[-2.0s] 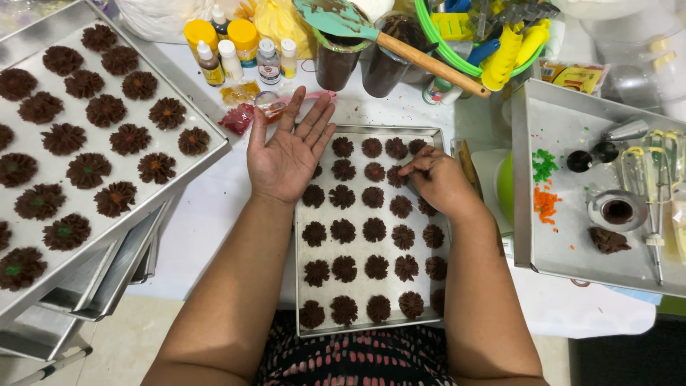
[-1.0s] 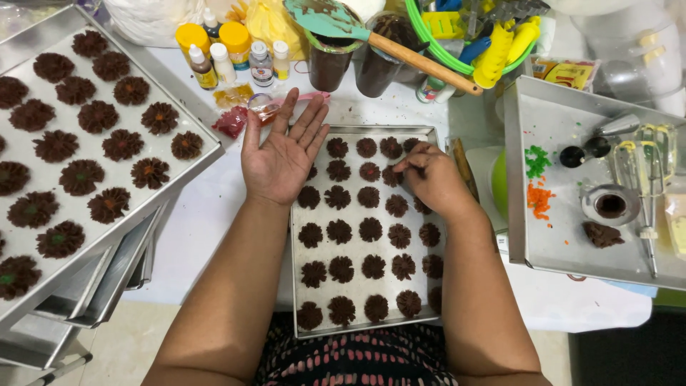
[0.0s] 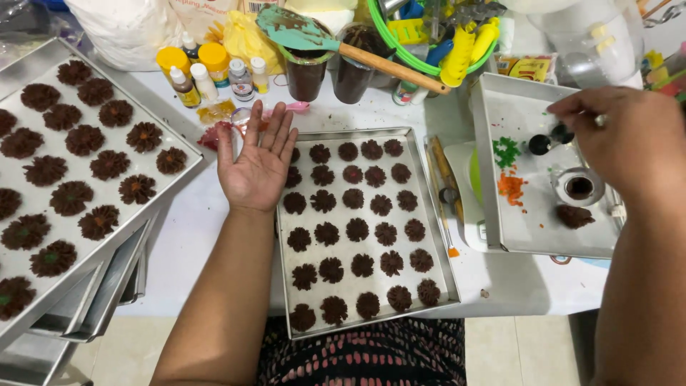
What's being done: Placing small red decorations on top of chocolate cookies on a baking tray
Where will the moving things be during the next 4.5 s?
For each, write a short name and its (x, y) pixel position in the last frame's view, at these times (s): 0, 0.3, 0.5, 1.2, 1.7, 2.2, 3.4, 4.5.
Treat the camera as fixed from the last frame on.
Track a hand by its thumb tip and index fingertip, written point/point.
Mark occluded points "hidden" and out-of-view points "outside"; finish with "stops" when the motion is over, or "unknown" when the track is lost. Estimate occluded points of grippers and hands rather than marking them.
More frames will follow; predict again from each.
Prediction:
small red decoration: hidden hidden hidden (513, 140) (526, 123) (395, 173) (406, 166) (410, 166)
right hand: (572, 117)/(558, 107) (526, 141)/(517, 134) (519, 146)/(504, 138) (527, 140)/(521, 143) (538, 127)/(531, 124) (398, 177)/(399, 176) (406, 168)/(409, 164) (412, 168)/(414, 166)

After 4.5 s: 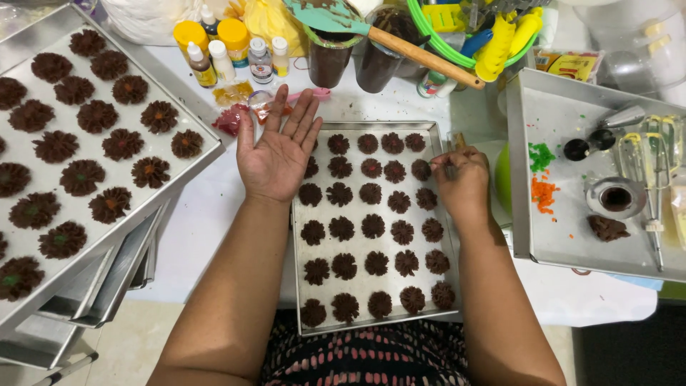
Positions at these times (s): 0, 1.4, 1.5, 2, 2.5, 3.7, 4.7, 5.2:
small red decoration: hidden hidden hidden hidden hidden (545, 146) (569, 142) (604, 139)
right hand: (432, 166)/(435, 164) (434, 174)/(423, 171) (416, 195)/(406, 193) (602, 213)/(586, 202) (569, 163)/(547, 137) (563, 153)/(548, 149) (578, 150)/(576, 137) (607, 139)/(626, 115)

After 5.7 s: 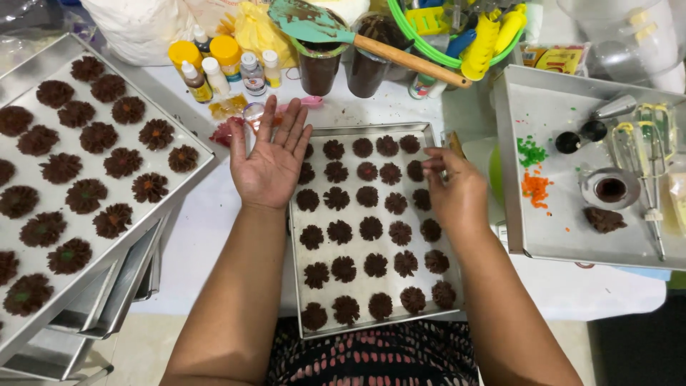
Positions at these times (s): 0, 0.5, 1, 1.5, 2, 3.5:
right hand: (426, 173)/(424, 155) (427, 171)/(424, 154) (427, 171)/(423, 154) (436, 168)/(429, 165) (435, 172)/(426, 174) (557, 159)/(537, 170)

